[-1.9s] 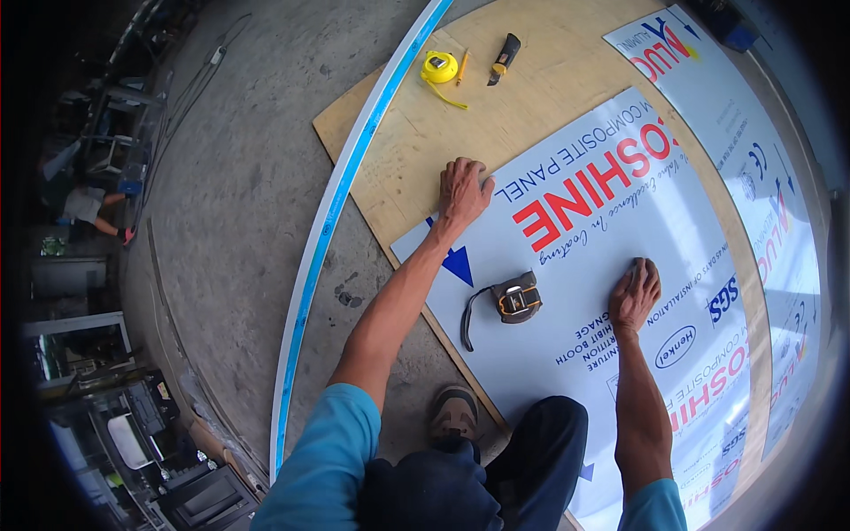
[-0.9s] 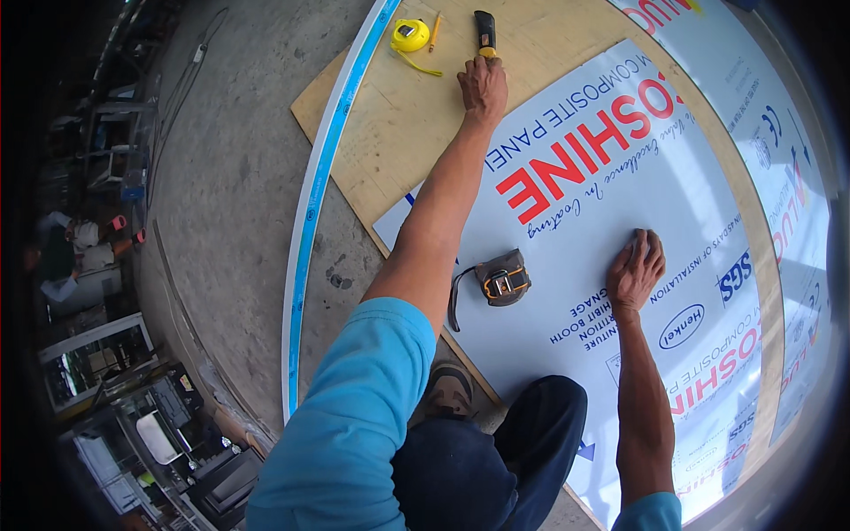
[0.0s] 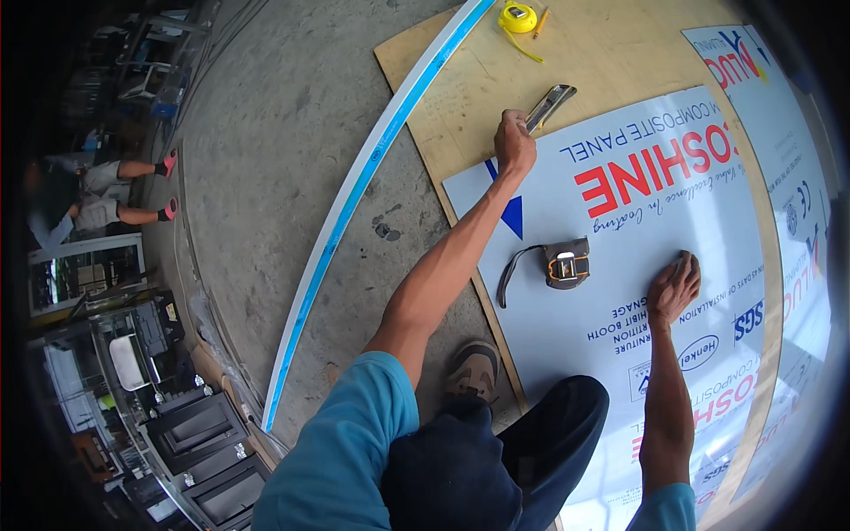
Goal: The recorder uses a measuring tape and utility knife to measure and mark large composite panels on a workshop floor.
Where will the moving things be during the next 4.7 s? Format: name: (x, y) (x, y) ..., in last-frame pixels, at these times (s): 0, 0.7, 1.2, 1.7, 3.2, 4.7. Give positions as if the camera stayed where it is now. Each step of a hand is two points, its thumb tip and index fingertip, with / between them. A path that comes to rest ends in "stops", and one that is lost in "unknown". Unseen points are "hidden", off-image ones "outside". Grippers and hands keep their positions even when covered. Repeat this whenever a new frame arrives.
black and yellow utility knife: (549, 108) (613, 306) (678, 335) (668, 333) stops
black and orange tape measure: (566, 263) (566, 263) (585, 266) (516, 371) (458, 233) (443, 211)
left hand: (521, 123)/(521, 116) (584, 286)/(587, 273) (585, 291)/(582, 234) (520, 328)/(538, 362) (492, 207)/(482, 216) (475, 186)/(467, 192)
right hand: (674, 265)/(687, 251) (620, 328)/(638, 296) (651, 345)/(675, 333) (536, 342)/(538, 346) (608, 284)/(623, 265) (616, 286)/(631, 267)

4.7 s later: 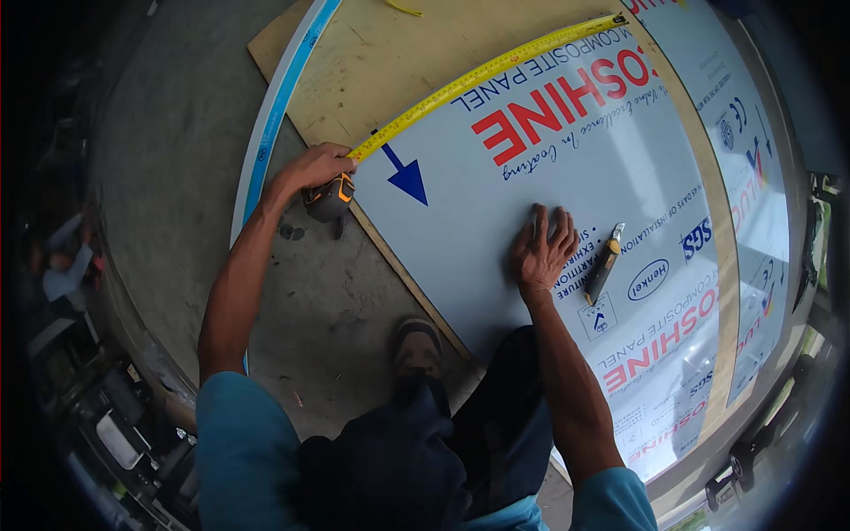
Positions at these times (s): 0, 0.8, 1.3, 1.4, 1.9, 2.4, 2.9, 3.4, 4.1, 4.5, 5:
black and orange tape measure: (329, 198) (307, 226) (416, 358) (409, 366) (418, 364) (419, 364) (419, 365) (362, 342) (261, 356) (340, 416) (350, 424)
long aluminium bar with blue film: (264, 133) (264, 133) (264, 133) (264, 133) (264, 133) (264, 133) (264, 133) (264, 133) (286, 188) (347, 181) (348, 191)
left hand: (354, 163)/(348, 171) (317, 188)/(310, 193) (436, 327)/(430, 325) (424, 339)/(418, 339) (426, 332)/(420, 335) (425, 330)/(421, 333) (428, 330)/(422, 334) (373, 306)/(332, 273) (279, 329)/(264, 333) (362, 388)/(346, 389) (382, 418)/(369, 418)
right hand: (530, 228)/(542, 206) (525, 222)/(536, 201) (529, 225)/(542, 203) (527, 225)/(540, 202) (528, 228)/(542, 205) (526, 227)/(542, 206) (531, 227)/(543, 205) (533, 224)/(544, 202) (526, 225)/(537, 203) (527, 223)/(539, 202) (333, 337)/(365, 273)

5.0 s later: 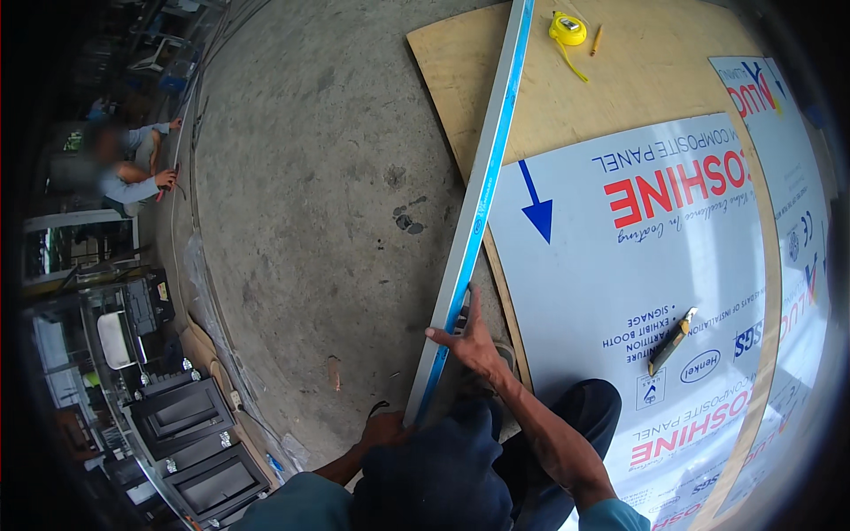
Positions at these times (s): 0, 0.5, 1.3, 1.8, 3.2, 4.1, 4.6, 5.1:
black and orange tape measure: (384, 422) (406, 417) (441, 409) (443, 404) (369, 311) (327, 320) (517, 310) (541, 316)
long aluminium bar with blue film: (478, 206) (398, 200) (410, 192) (410, 192) (409, 198) (340, 194) stops
left hand: (420, 426)/(404, 423) (392, 435)/(378, 435) (450, 393)/(443, 393) (441, 381)/(442, 394) (407, 282)/(376, 291) (345, 299)/(334, 302) (501, 263)/(509, 266) (475, 224)/(473, 214)
right hand: (427, 333)/(471, 286) (476, 308)/(487, 285) (616, 281)/(635, 265) (617, 282)/(635, 266) (617, 281)/(635, 265) (613, 279)/(631, 265) (496, 332)/(530, 291) (535, 340)/(559, 299)

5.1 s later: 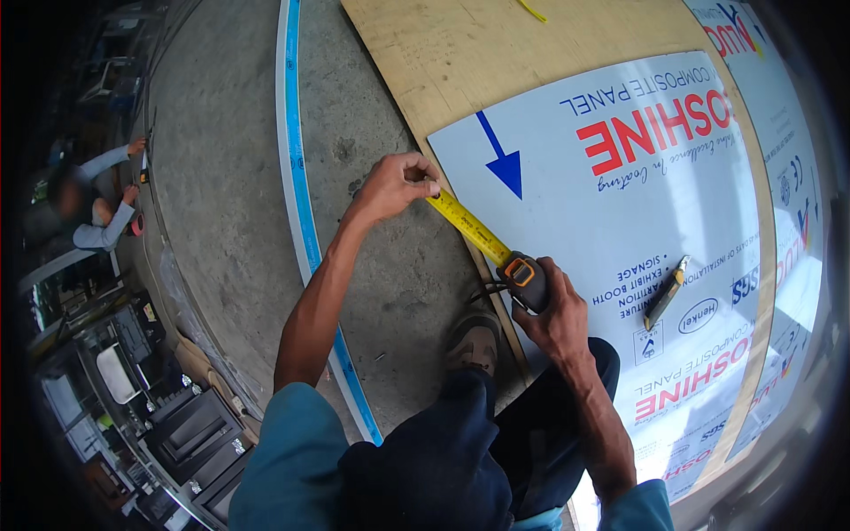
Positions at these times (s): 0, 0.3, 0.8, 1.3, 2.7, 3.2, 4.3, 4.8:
black and yellow utility knife: (667, 293) (667, 293) (667, 293) (667, 293) (667, 293) (667, 293) (535, 357) (522, 351)
black and orange tape measure: (525, 280) (573, 301) (556, 279) (569, 438) (576, 433) (567, 436) stops
left hand: (440, 188)/(436, 177) (450, 127)/(446, 114) (455, 145)/(463, 122) (500, 286)/(527, 268) (514, 365)/(548, 353) (533, 398)/(559, 384) (546, 393)/(550, 389) (548, 399)/(549, 393)
right hand: (522, 307)/(543, 261) (565, 321)/(586, 289) (557, 306)/(573, 282) (562, 444)/(583, 433) (572, 423)/(587, 421) (576, 469)/(601, 452) (521, 364)/(550, 357) (504, 361)/(537, 352)

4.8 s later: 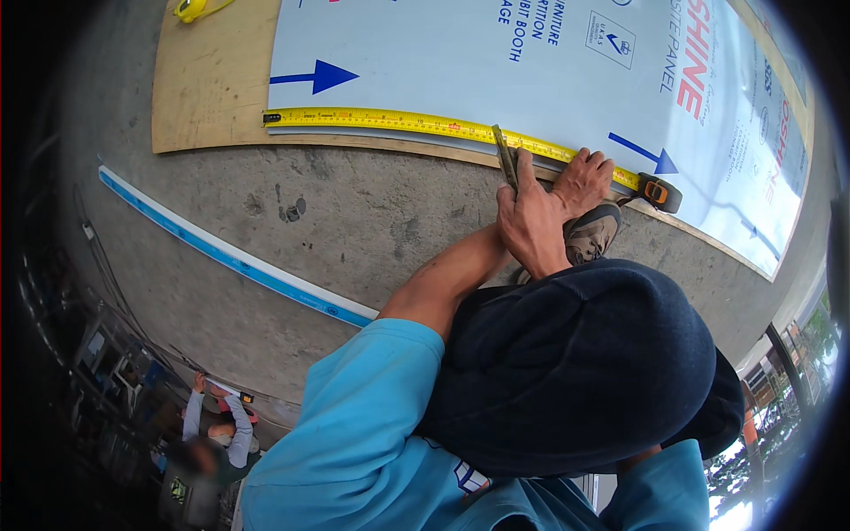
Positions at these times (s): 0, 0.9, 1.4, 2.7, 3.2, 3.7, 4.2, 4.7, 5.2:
black and yellow utility knife: (507, 163) (501, 160) (505, 161) (502, 159) (494, 143) (496, 142) (496, 139) (501, 137) (666, 54)
right hand: (505, 188)/(527, 150) (499, 183)/(518, 150) (503, 185)/(523, 150) (501, 184)/(519, 149) (487, 182)/(507, 144) (492, 185)/(509, 146) (499, 180)/(517, 144) (508, 174)/(522, 145) (655, 125)/(679, 112)

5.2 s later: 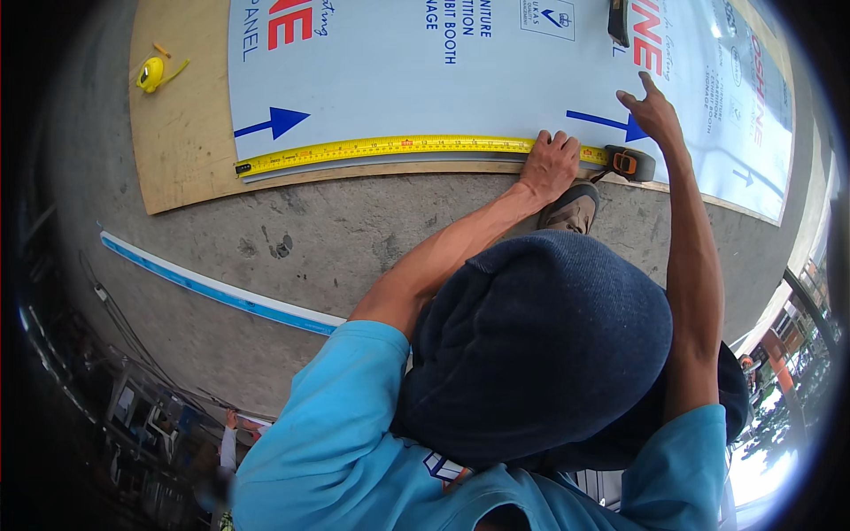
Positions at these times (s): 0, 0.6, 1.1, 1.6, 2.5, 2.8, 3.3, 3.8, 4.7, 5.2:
black and orange tape measure: (630, 165) (622, 155) outside outside hidden outside outside hidden outside outside
left hand: (571, 160)/(574, 145) (551, 151)/(562, 130) (306, 16)/outside outside outside outside outside outside outside outside
right hand: (616, 91)/(640, 72) (606, 153)/(602, 149) outside outside outside outside outside outside outside (612, 0)/(626, 14)

